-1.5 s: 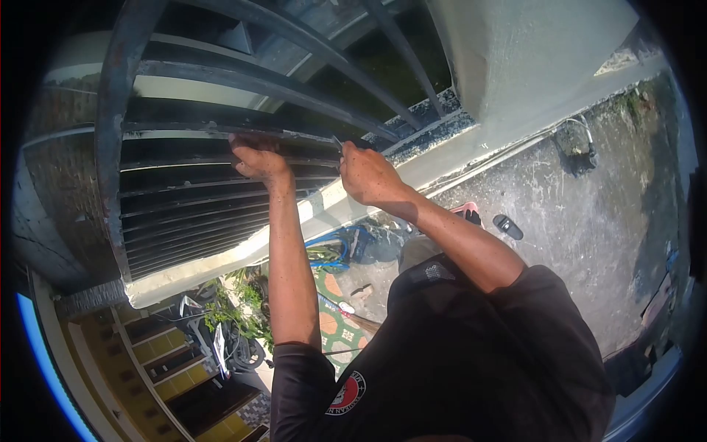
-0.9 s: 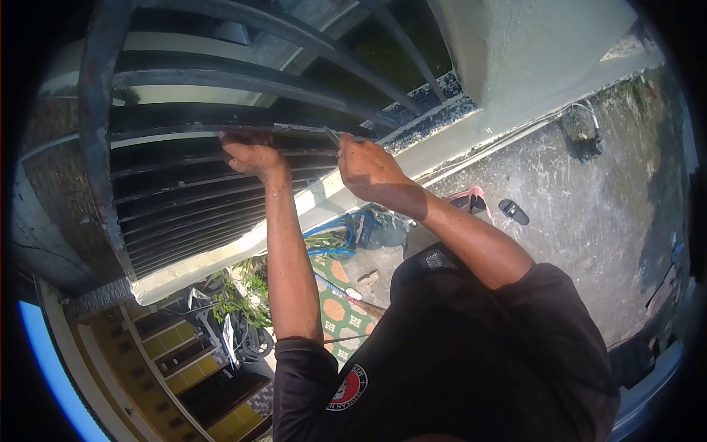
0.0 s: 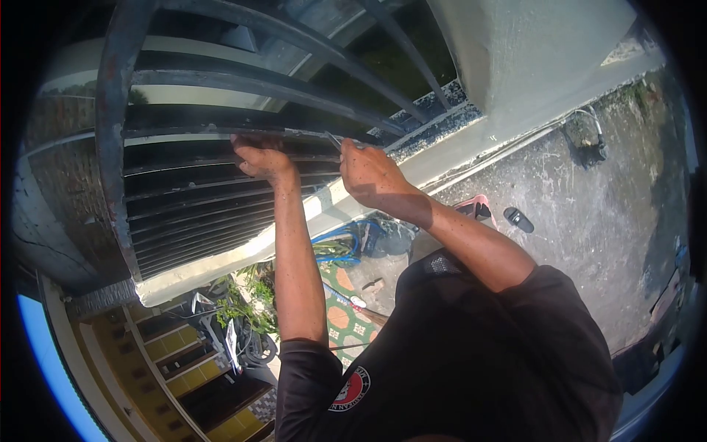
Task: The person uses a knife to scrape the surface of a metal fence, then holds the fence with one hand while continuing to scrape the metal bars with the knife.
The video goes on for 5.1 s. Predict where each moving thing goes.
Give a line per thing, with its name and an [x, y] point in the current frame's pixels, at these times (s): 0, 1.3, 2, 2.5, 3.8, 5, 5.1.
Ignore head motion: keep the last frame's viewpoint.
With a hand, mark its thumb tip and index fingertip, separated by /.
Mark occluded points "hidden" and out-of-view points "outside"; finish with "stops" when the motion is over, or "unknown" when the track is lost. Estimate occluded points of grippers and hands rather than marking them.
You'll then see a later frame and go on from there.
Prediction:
small metal knife: [335, 140] [349, 141] [348, 141] [353, 141] [362, 143] stops
right hand: [343, 161]/[349, 157] [357, 161]/[362, 157] [357, 159]/[362, 155] [362, 158]/[367, 155] stops

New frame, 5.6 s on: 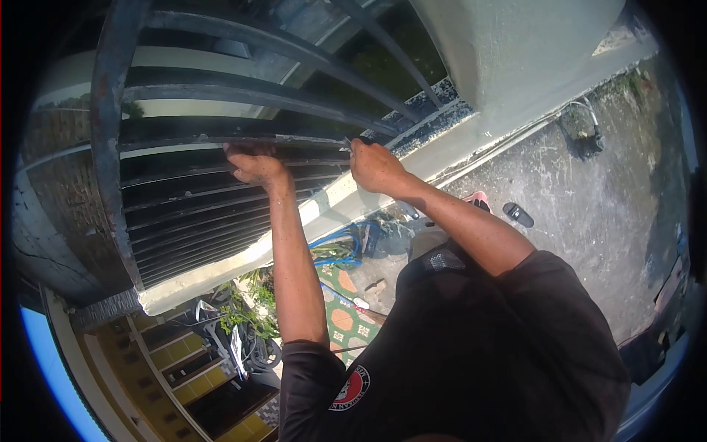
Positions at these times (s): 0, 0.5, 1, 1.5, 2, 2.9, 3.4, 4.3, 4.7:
small metal knife: [348, 143] [348, 142] [341, 142] [366, 148] [367, 152] [378, 151] [372, 152] [380, 154] [391, 145]
right hand: [354, 157]/[359, 154] [353, 155]/[358, 151] [350, 157]/[355, 155] [370, 157]/[375, 155] [378, 166]/[380, 162] [383, 159]/[385, 158] [379, 165]/[379, 160] [385, 163]/[389, 162] [395, 155]/[397, 152]

